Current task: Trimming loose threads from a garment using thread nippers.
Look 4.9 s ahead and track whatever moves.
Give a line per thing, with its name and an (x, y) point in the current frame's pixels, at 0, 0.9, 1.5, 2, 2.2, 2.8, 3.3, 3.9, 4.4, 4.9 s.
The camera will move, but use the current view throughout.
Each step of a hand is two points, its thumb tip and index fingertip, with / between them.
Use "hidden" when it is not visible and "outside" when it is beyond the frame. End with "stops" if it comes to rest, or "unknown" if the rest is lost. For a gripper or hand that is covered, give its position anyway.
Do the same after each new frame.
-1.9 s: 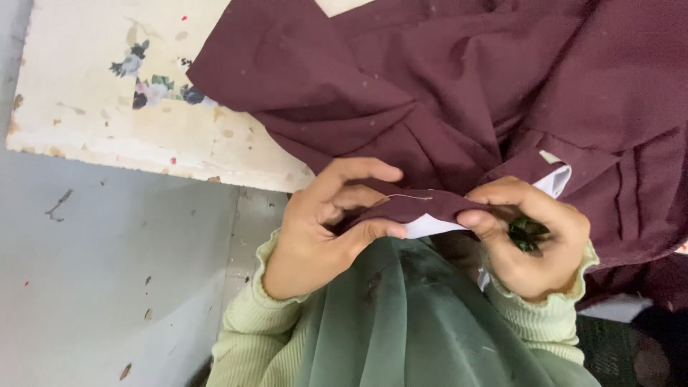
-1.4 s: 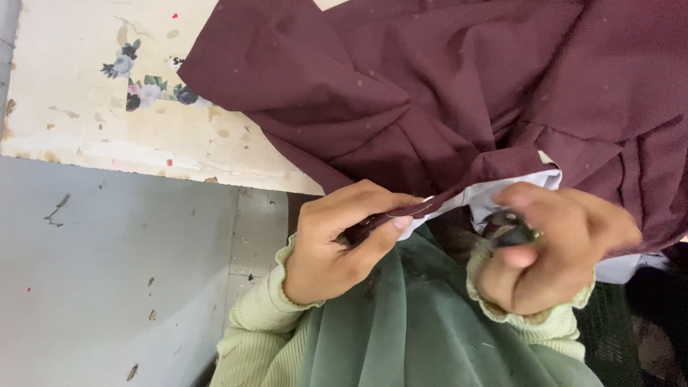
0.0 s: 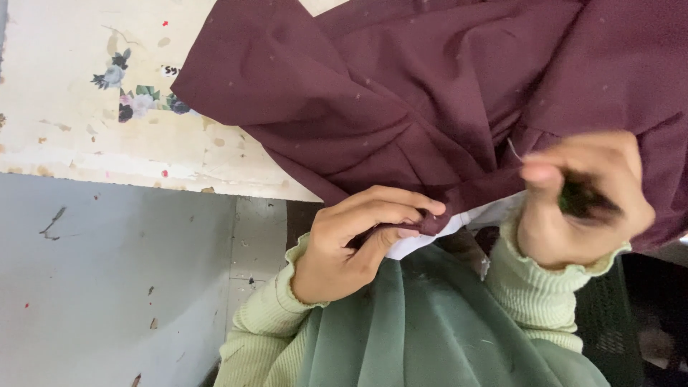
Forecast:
maroon garment with pale grey lining: (462, 102) (474, 100) (452, 108) (452, 111) (452, 111) (458, 109) (462, 106) (440, 96) (482, 151) (495, 159)
green thread nippers with black blades: (581, 199) (480, 200) (500, 216) (476, 221) (528, 275) (515, 253) (501, 219) (536, 247) (567, 280) (533, 306)
left hand: (406, 217)/(419, 222) (397, 207)/(417, 212) (397, 230)/(397, 213) (405, 241)/(406, 221) (407, 240)/(413, 222) (413, 234)/(415, 224) (417, 235)/(421, 222) (299, 232)/(327, 217) (456, 233)/(421, 258) (485, 258)/(457, 273)
right hand: (534, 156)/(534, 159) (441, 211)/(425, 206) (506, 236)/(487, 192) (486, 224)/(480, 203) (437, 262)/(473, 234) (495, 269)/(498, 221) (493, 229)/(489, 211) (508, 219)/(513, 221) (546, 242)/(549, 246) (513, 275)/(507, 259)

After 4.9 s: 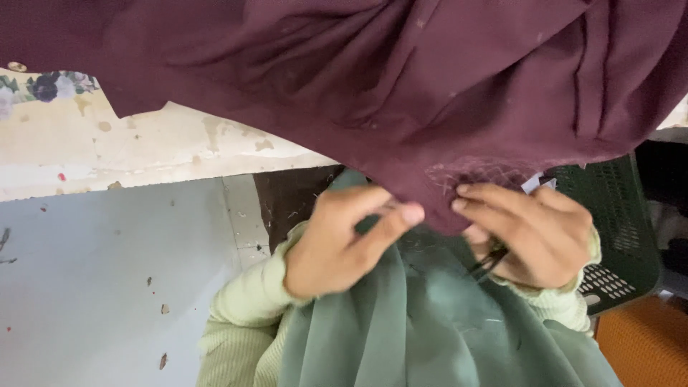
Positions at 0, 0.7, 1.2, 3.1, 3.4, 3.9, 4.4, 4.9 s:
maroon garment with pale grey lining: (419, 75) (371, 24) (366, 16) outside outside outside outside outside
green thread nippers with black blades: (495, 257) (578, 224) (527, 266) hidden outside (540, 14) (510, 51) (482, 87)
left hand: (416, 215)/(394, 235) (443, 221)/(447, 181) (435, 193)/(447, 187) (118, 99)/(169, 118) unknown
right hand: (470, 221)/(460, 203) (492, 201)/(509, 173) (478, 202)/(467, 186) unknown

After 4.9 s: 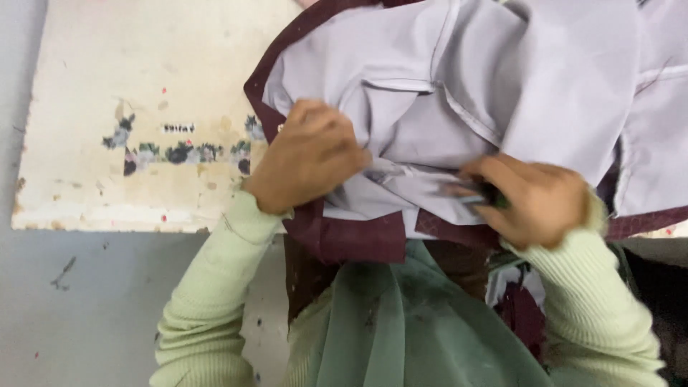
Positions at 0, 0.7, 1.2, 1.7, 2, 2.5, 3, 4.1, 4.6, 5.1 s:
maroon garment with pale grey lining: (473, 118) (458, 139) (443, 143) (448, 141) (443, 141) (445, 144) (439, 143) (450, 152) (444, 147) (442, 144)
green thread nippers with black blades: (486, 193) (516, 271) (524, 289) (478, 282) (486, 313) (469, 239) (471, 251) (491, 298) (547, 296) (571, 285)
left hand: (368, 147)/(369, 157) (389, 233)/(386, 239) (376, 217)/(380, 238) (413, 231)/(397, 249) (390, 218)/(387, 245) (395, 229)/(390, 251) (396, 229)/(390, 250) (417, 244)/(408, 256) (404, 238)/(401, 254) (404, 232)/(407, 248)
right hand: (460, 189)/(454, 176) (475, 264)/(459, 267) (479, 260)/(485, 255) (449, 247)/(440, 244) (442, 346)/(460, 277) (456, 243)/(452, 232) (466, 252)/(462, 250) (446, 259)/(451, 253) (500, 265)/(501, 253) (526, 233)/(539, 234)

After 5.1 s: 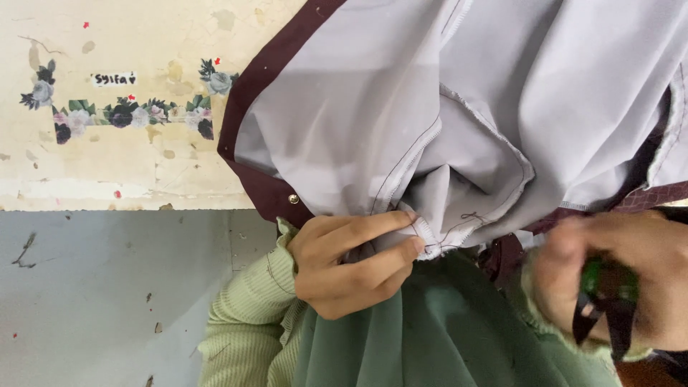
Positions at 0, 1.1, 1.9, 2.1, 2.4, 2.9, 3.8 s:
maroon garment with pale grey lining: (462, 113) (452, 114) (445, 114) (458, 113) stops
green thread nippers with black blades: (607, 296) (494, 250) (583, 307) (497, 299) (563, 344) (529, 294) (559, 286)
left hand: (405, 234)/(408, 250) (397, 243)/(396, 257) (387, 237)/(383, 260) (392, 241)/(387, 266) (397, 247)/(394, 255) (395, 207)/(402, 209) (403, 217)/(407, 212)
right hand: (558, 228)/(571, 226) (473, 262)/(476, 238) (579, 361)/(571, 326) (445, 292)/(453, 262) (489, 316)/(500, 288) (466, 239)/(478, 236) (490, 252)/(504, 248)

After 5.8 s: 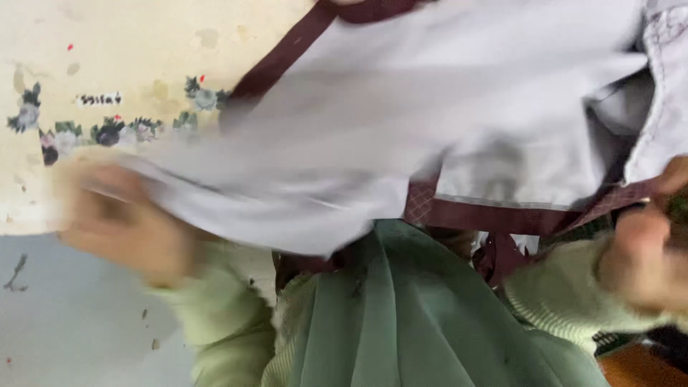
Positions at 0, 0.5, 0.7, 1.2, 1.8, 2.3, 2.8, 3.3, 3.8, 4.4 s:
maroon garment with pale grey lining: (441, 124) (416, 117) (505, 79) (391, 114) (373, 55) (348, 98) (333, 114) (338, 114) (340, 106) (338, 96)
green thread nippers with black blades: (677, 206) (643, 182) (647, 172) (661, 142) (617, 172) (484, 288) (504, 332) (486, 323) (516, 262) (522, 333)
left hand: (61, 223)/(70, 177) (401, 108)/(439, 57) (71, 7)/outside outside (467, 135)/(428, 112) (428, 240)/(393, 224) (411, 254)/(360, 243) (426, 260)/(380, 249) (429, 245)/(395, 239) (431, 260)/(395, 235)
right hand: (644, 212)/(655, 191) (551, 209)/(572, 149) outside (605, 110)/(647, 85) (537, 136)/(523, 127) (419, 232)/(431, 210) (426, 356)/(450, 289) (397, 263)/(439, 249) (462, 249)/(448, 242) (465, 322)/(457, 292)

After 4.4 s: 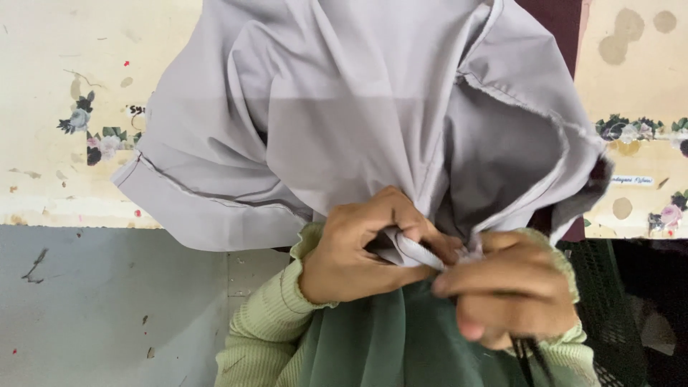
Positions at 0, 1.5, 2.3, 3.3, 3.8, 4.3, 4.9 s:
green thread nippers with black blades: (523, 344) (497, 307) (529, 240) (525, 242) (524, 243) (532, 310) (477, 323)
left hand: (443, 272)/(413, 246) (441, 244)/(385, 232) (435, 244)/(399, 232) (432, 217)/(379, 212) (430, 218)/(375, 214) (371, 261)/(397, 274) (399, 254)/(415, 263)
right hand: (472, 330)/(464, 305) (438, 252)/(460, 249) (477, 246)/(463, 234) (455, 321)/(464, 312) (465, 251)/(465, 247) (448, 289)/(480, 261) (438, 262)/(446, 253)

